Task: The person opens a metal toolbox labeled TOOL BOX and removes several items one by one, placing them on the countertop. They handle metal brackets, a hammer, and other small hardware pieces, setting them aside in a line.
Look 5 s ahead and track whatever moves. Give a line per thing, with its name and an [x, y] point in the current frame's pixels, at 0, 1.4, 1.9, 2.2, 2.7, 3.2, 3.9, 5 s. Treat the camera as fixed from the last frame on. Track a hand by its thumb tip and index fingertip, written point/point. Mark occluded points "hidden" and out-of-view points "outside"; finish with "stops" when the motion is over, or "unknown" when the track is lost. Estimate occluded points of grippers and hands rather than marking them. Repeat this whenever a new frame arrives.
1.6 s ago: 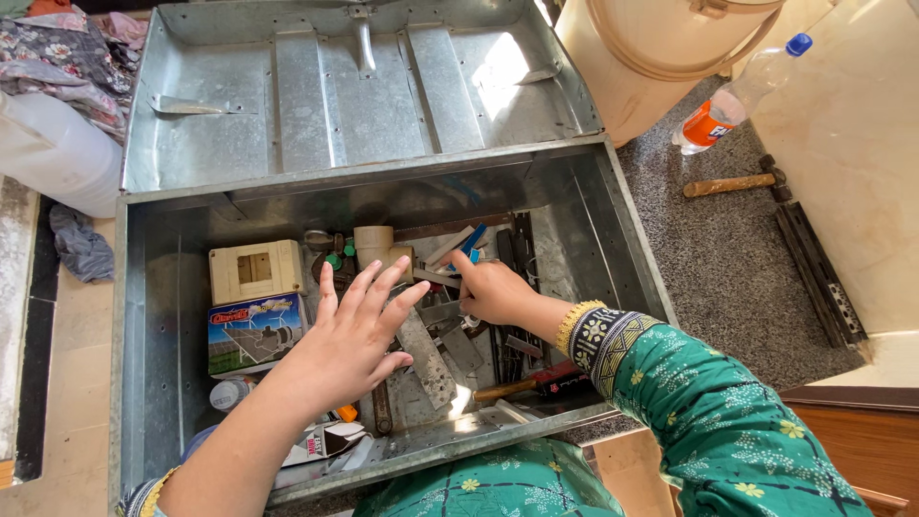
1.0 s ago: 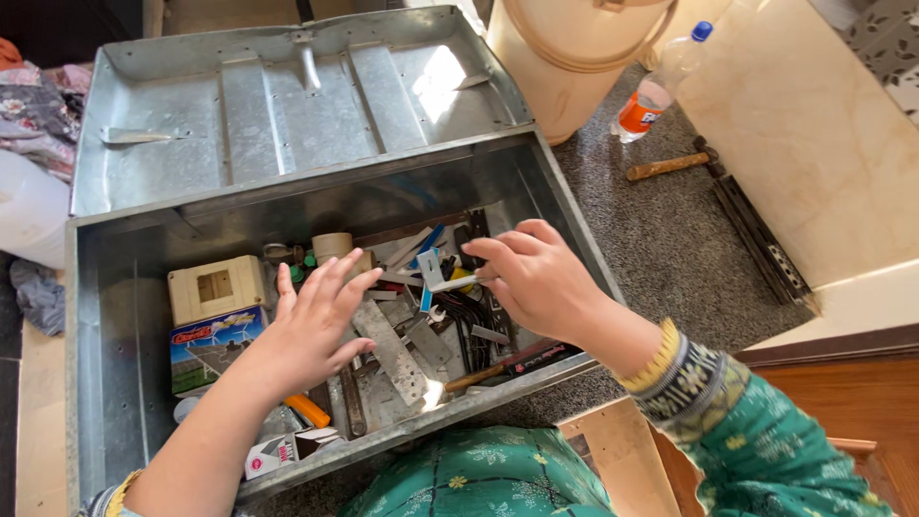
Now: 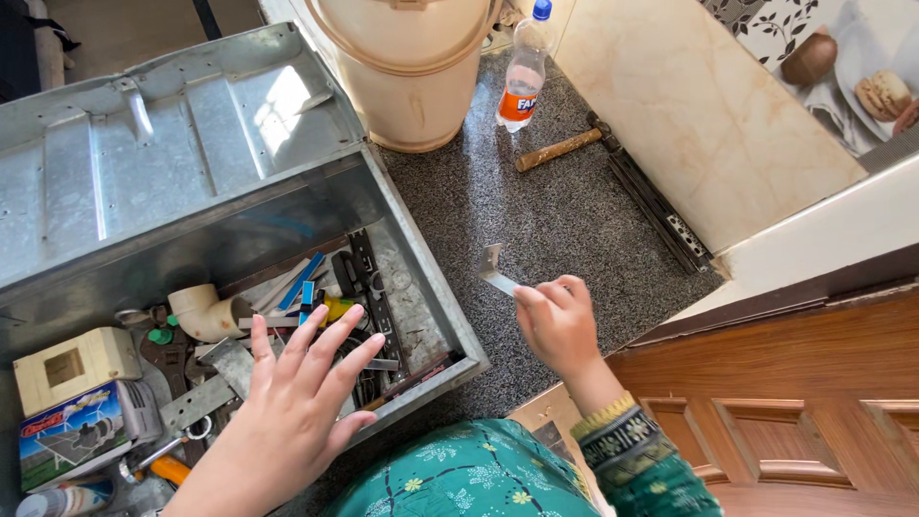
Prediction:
small narrow metal L-bracket: [500, 279] [471, 290] [473, 294] [472, 293] [462, 283] stops
small wide metal L-bracket: [311, 375] [311, 375] [311, 375] [311, 375] [311, 375] [311, 375] [272, 361] [266, 325]
left hand: [376, 419]/[373, 337] [391, 373]/[365, 308] [381, 377]/[352, 310] [374, 378]/[344, 315] [327, 382]/[281, 319] [208, 418]/[143, 368] [197, 441]/[143, 382] [193, 431]/[135, 374]
right hand: [515, 295]/[518, 289] [475, 323]/[483, 304] [469, 282]/[471, 256] [475, 273]/[468, 255] [487, 260]/[482, 217] [374, 247]/[333, 224] [289, 358]/[258, 369] [263, 289]/[229, 287]

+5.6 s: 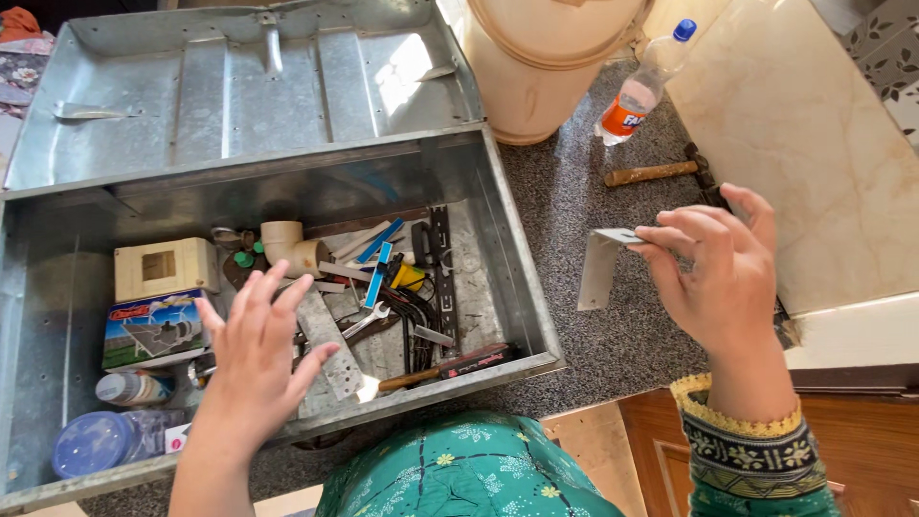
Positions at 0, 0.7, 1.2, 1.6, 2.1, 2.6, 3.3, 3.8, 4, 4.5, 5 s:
small wide metal L-bracket: [599, 266] [549, 302] [539, 298] stops
long shiny metal L-bracket: [329, 345] [329, 345] [329, 345] [329, 345] [329, 345] [329, 345] [329, 345] [334, 333] [335, 332] [326, 329] [312, 303]
left hand: [335, 349]/[306, 281] [404, 333]/[383, 266] [406, 337]/[382, 273] [403, 339]/[379, 276] [383, 341]/[356, 278] [297, 352]/[263, 289] [210, 371]/[162, 310] [215, 370]/[177, 304] [215, 366]/[175, 302] [215, 368]/[175, 305] [210, 361]/[171, 301]
right hand: [640, 235]/[673, 217] [560, 277]/[555, 260] [550, 271]/[538, 254] [544, 272]/[539, 255] [556, 245]/[580, 208] [468, 245]/[472, 196] [296, 277]/[266, 265] [307, 277]/[277, 271] [302, 279]/[273, 273] [307, 269]/[276, 262] [330, 224]/[303, 204]

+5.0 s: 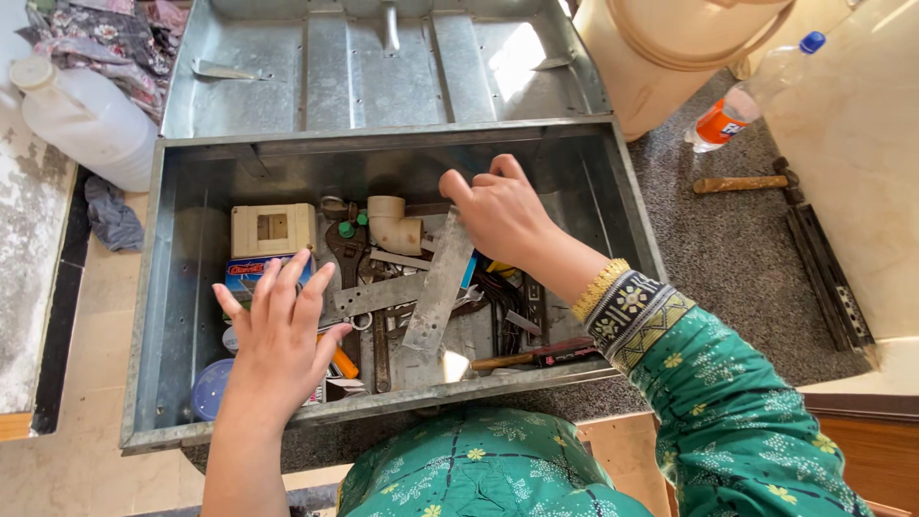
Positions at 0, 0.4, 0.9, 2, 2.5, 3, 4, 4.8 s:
long shiny metal L-bracket: [439, 286] [519, 245] [729, 258] [672, 289] [653, 290] [650, 295] [646, 302] [646, 302]
left hand: [346, 330]/[326, 268] [412, 340]/[396, 273] [504, 347]/[505, 279] [514, 331]/[501, 271] [515, 327]/[502, 269] [514, 328]/[501, 271] [526, 335]/[520, 268] [331, 341]/[307, 281]
right hand: [469, 211]/[452, 188] [572, 173]/[596, 142] [861, 196]/outside [682, 235]/[668, 225] [656, 234]/[641, 223] [654, 236]/[636, 225] [696, 230]/[709, 198] [446, 262]/[431, 217]

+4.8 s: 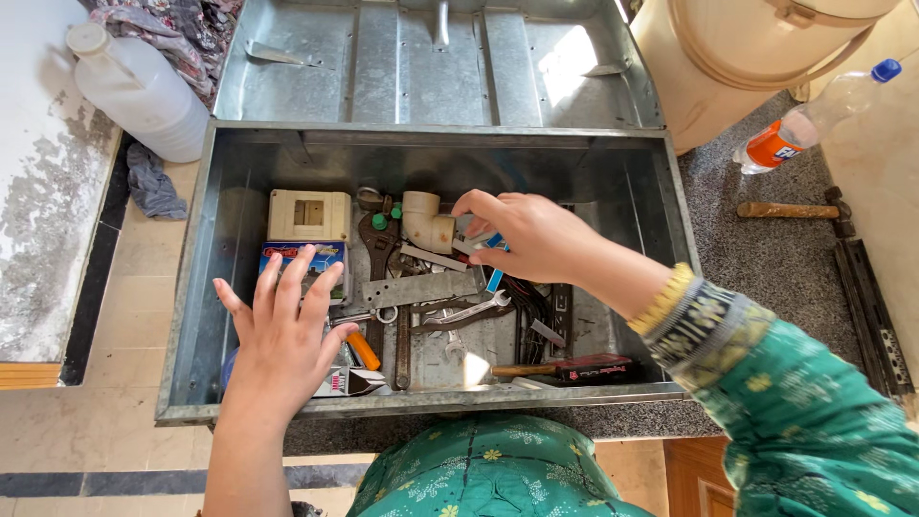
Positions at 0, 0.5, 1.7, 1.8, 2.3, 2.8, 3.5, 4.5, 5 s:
long dull metal L-bracket: [419, 289] [409, 292] [456, 273] [473, 257] [713, 331] [909, 408] [729, 342] [685, 332] [681, 330]
left hand: [352, 329]/[335, 267] [352, 340]/[334, 274] [345, 335]/[326, 272] [343, 333]/[321, 269] [373, 330]/[355, 268] [559, 372]/[572, 307] [617, 361]/[616, 300] stops
right hand: [474, 261]/[463, 214] [463, 286]/[460, 244] [522, 248]/[516, 202] [549, 235]/[550, 182] [835, 266]/outside outside [731, 278]/[738, 255] [677, 271]/[694, 243] [675, 270]/[694, 247]

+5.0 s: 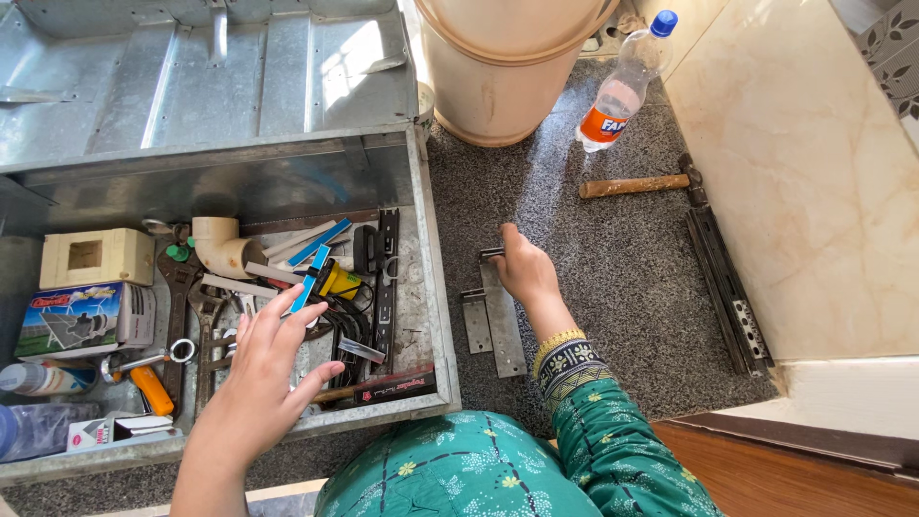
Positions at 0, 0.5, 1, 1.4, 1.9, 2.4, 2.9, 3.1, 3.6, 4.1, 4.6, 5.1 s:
small wide metal L-bracket: [477, 323] [477, 323] [475, 322] [473, 323] [498, 294] [497, 291] [496, 289] [496, 287] [493, 289] [489, 291] [493, 286] [480, 277]
long dull metal L-bracket: [504, 317] [506, 316] [503, 326] [503, 326] [503, 326] [503, 326] [503, 326] [503, 326] [503, 326] [499, 328] [498, 326] [485, 317]
right hand: [495, 256]/[507, 230] [494, 266]/[503, 240] [482, 297]/[471, 262] [481, 294]/[475, 267] [510, 262]/[514, 242] [506, 260]/[515, 241] [511, 257]/[523, 239] [512, 255]/[526, 237] [482, 266]/[524, 245] [483, 264]/[519, 231] [479, 311]/[519, 258] [464, 300]/[508, 256]

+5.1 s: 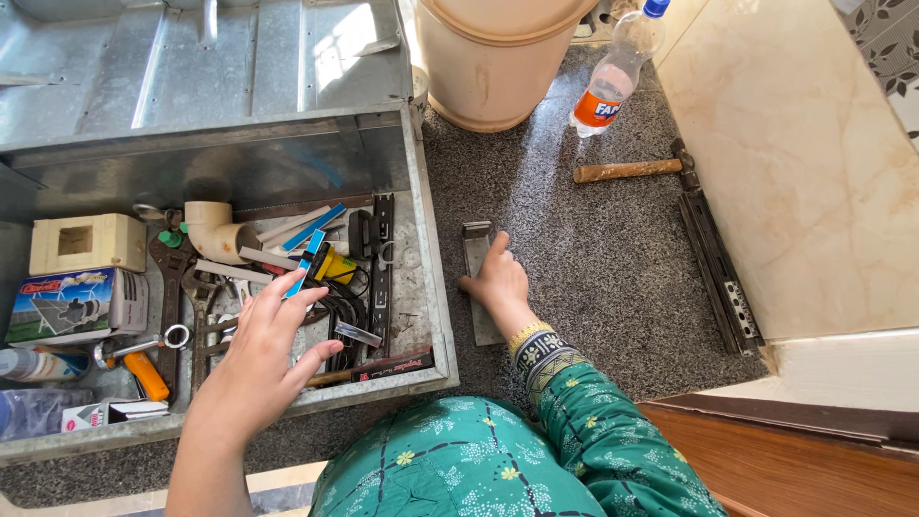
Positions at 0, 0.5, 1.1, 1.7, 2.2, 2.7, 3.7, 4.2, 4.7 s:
black drawer slide rail: [381, 276] [381, 276] [381, 276] [381, 276] [374, 261] [380, 259] [372, 247] [310, 202] [232, 240]
left hand: [336, 346]/[319, 292] [331, 339]/[309, 288] [277, 337]/[243, 293] [183, 336]/[159, 274] [180, 348]/[170, 287] [182, 341]/[174, 285] [182, 344]/[175, 287] stops
right hand: [462, 282]/[504, 236] [449, 266]/[492, 227] [452, 228]/[487, 181] [344, 257]/[340, 225] [396, 253]/[401, 244] [397, 285]/[407, 270] [387, 256]/[387, 251] [360, 236]/[350, 228] [349, 283]/[311, 239]

